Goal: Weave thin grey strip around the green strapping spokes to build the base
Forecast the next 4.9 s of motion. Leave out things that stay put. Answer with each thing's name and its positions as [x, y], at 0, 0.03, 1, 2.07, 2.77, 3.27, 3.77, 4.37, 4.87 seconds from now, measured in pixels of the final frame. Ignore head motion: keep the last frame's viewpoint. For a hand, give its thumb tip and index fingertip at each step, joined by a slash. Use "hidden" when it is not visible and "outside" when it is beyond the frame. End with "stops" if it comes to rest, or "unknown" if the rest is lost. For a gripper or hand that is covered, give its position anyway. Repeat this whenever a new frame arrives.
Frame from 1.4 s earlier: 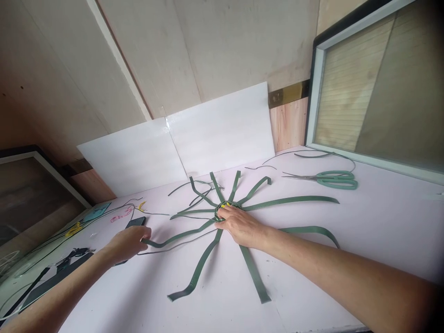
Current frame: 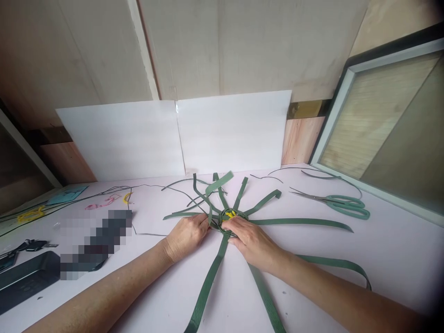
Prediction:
green strapping base with spokes and yellow centre: [230, 221] [230, 221] [229, 220] [219, 217] [218, 218] [219, 215] stops
thin grey weaving strip: [198, 205] [198, 205] [204, 189] [191, 185] [189, 187] [191, 192] [192, 199] stops

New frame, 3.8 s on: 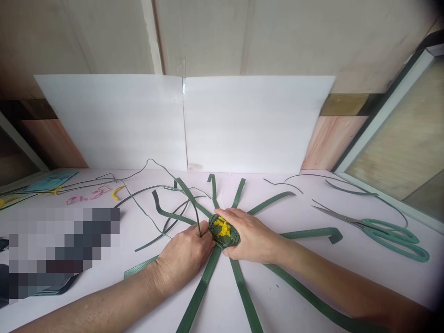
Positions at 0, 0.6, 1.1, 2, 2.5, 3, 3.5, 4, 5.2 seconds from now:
green strapping base with spokes and yellow centre: [224, 231] [226, 231] [226, 229] [224, 230] [224, 228] [225, 229] [225, 228] [227, 230] [233, 230]
thin grey weaving strip: [194, 205] [195, 208] [194, 208] [192, 208] [189, 210] [187, 209] [196, 250] [178, 261] [197, 251]
left hand: [209, 241]/[204, 250] [208, 239]/[203, 250] [208, 238]/[203, 249] [211, 241]/[203, 252] [205, 241]/[205, 244] [200, 240]/[210, 239] [190, 243]/[184, 255] [164, 268]/[156, 280] [174, 263]/[155, 278]
right hand: [228, 250]/[214, 211] [229, 251]/[221, 208] [241, 247]/[233, 214] [224, 248]/[216, 252] [226, 243]/[213, 249] [224, 245]/[214, 249] [228, 243]/[214, 248] [229, 243]/[218, 252] [227, 246]/[225, 255]

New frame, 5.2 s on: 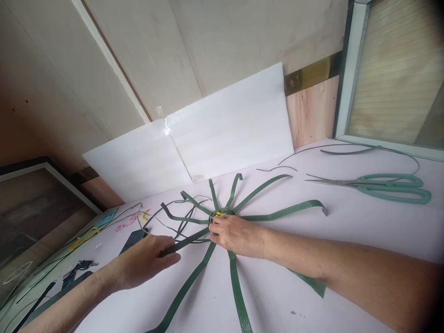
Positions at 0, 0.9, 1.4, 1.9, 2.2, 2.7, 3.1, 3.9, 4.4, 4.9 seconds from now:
green strapping base with spokes and yellow centre: [222, 221] [222, 222] [220, 222] [219, 221] [219, 222] [219, 220] [224, 226] [218, 231] [219, 230] [222, 229]
thin grey weaving strip: [194, 241] [197, 239] [195, 219] [189, 208] [190, 205] [183, 214] [178, 233] [175, 250] [171, 252] [170, 251]
left hand: [177, 250]/[168, 263] [194, 241]/[195, 244] [199, 230]/[199, 234] [204, 222]/[202, 229] [205, 222]/[204, 229] [203, 225]/[202, 236] [207, 240]/[211, 247] [212, 243]/[213, 251] [213, 245]/[217, 247] [206, 243]/[212, 247]
right hand: [221, 235]/[223, 242] [221, 235]/[221, 242] [225, 233]/[218, 241] [221, 233]/[223, 243] [219, 236]/[224, 245] [227, 198]/[230, 202] [224, 212]/[218, 204] [214, 221]/[213, 231] [225, 245]/[217, 247] [224, 244]/[216, 248]

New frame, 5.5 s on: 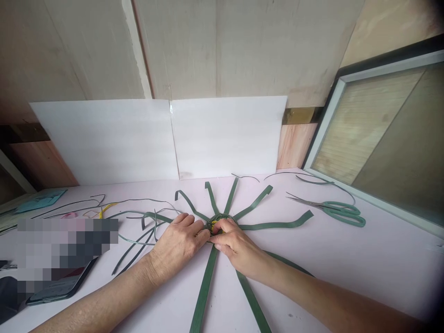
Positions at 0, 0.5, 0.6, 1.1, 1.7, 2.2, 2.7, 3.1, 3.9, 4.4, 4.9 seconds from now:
thin grey weaving strip: [149, 243] [188, 260] [175, 265] [163, 278] [185, 210] [180, 259] [193, 253] [193, 261] [196, 239] [201, 231] [198, 226]
left hand: [200, 231]/[200, 239] [171, 273]/[163, 290] [148, 287]/[135, 309] [133, 285]/[141, 262] [173, 204]/[176, 191] [165, 259]/[167, 261] [182, 247]/[181, 257] [182, 270]/[180, 280] [187, 229]/[191, 236] [204, 221]/[204, 226] [205, 225]/[206, 228]
right hand: [219, 241]/[206, 252] [219, 241]/[207, 251] [218, 241]/[206, 251] [216, 241]/[204, 250] [220, 243]/[205, 252] [218, 244]/[205, 253] [219, 244]/[203, 248] [219, 244]/[207, 252] [220, 243]/[217, 249] [221, 242]/[220, 251] [218, 240]/[214, 240]

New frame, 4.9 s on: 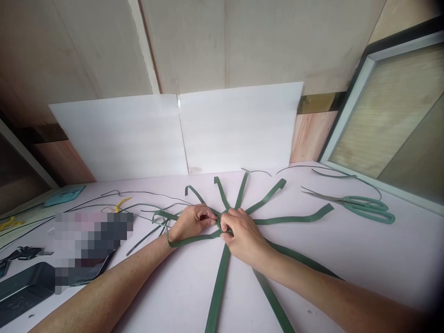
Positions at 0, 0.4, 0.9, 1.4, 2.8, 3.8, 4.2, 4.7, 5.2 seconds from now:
green strapping base with spokes and yellow centre: [231, 222] [229, 223] [232, 222] [231, 214] [249, 239] [251, 235] stops
thin grey weaving strip: [210, 220] [205, 216] [205, 210] [166, 211] [176, 260] [177, 250] [181, 248] [183, 246] [179, 248]
left hand: [217, 220]/[217, 222] [203, 232]/[209, 229] [210, 217]/[212, 222] [211, 219]/[210, 222] [231, 252]/[234, 259] [231, 244]/[235, 250] [228, 246]/[234, 250] [229, 244]/[235, 252] [225, 243]/[229, 250]
right hand: [230, 234]/[227, 234] [227, 234]/[226, 237] [231, 230]/[227, 232] [271, 204]/[271, 209] [256, 271]/[232, 217] [249, 250]/[246, 256] [250, 250]/[248, 257] [249, 252]/[245, 255] [249, 253]/[243, 259]

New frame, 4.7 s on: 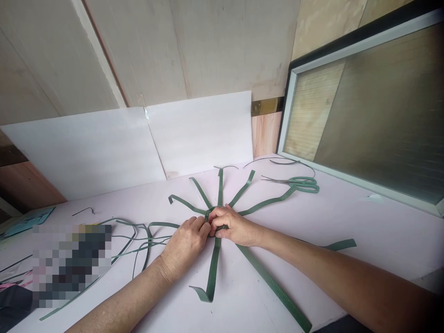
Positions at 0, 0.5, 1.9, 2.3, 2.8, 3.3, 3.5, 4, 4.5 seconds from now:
thin grey weaving strip: [160, 241] [156, 243] [188, 259] [190, 232] [186, 213] [185, 205] [184, 202] [177, 207] [170, 217]
left hand: [199, 232]/[205, 237] [197, 232]/[201, 237] [178, 258]/[180, 235] [195, 243]/[192, 241] [201, 229]/[201, 234] [203, 226]/[207, 227] [203, 224]/[204, 232] [199, 226]/[201, 231] [195, 230]/[196, 235]
right hand: [217, 235]/[213, 238] [216, 236]/[210, 241] [216, 234]/[207, 241] [218, 232]/[214, 234] [220, 232]/[218, 234] [220, 231]/[218, 232] [220, 231]/[217, 233] [227, 195]/[226, 193] [227, 234]/[212, 208]

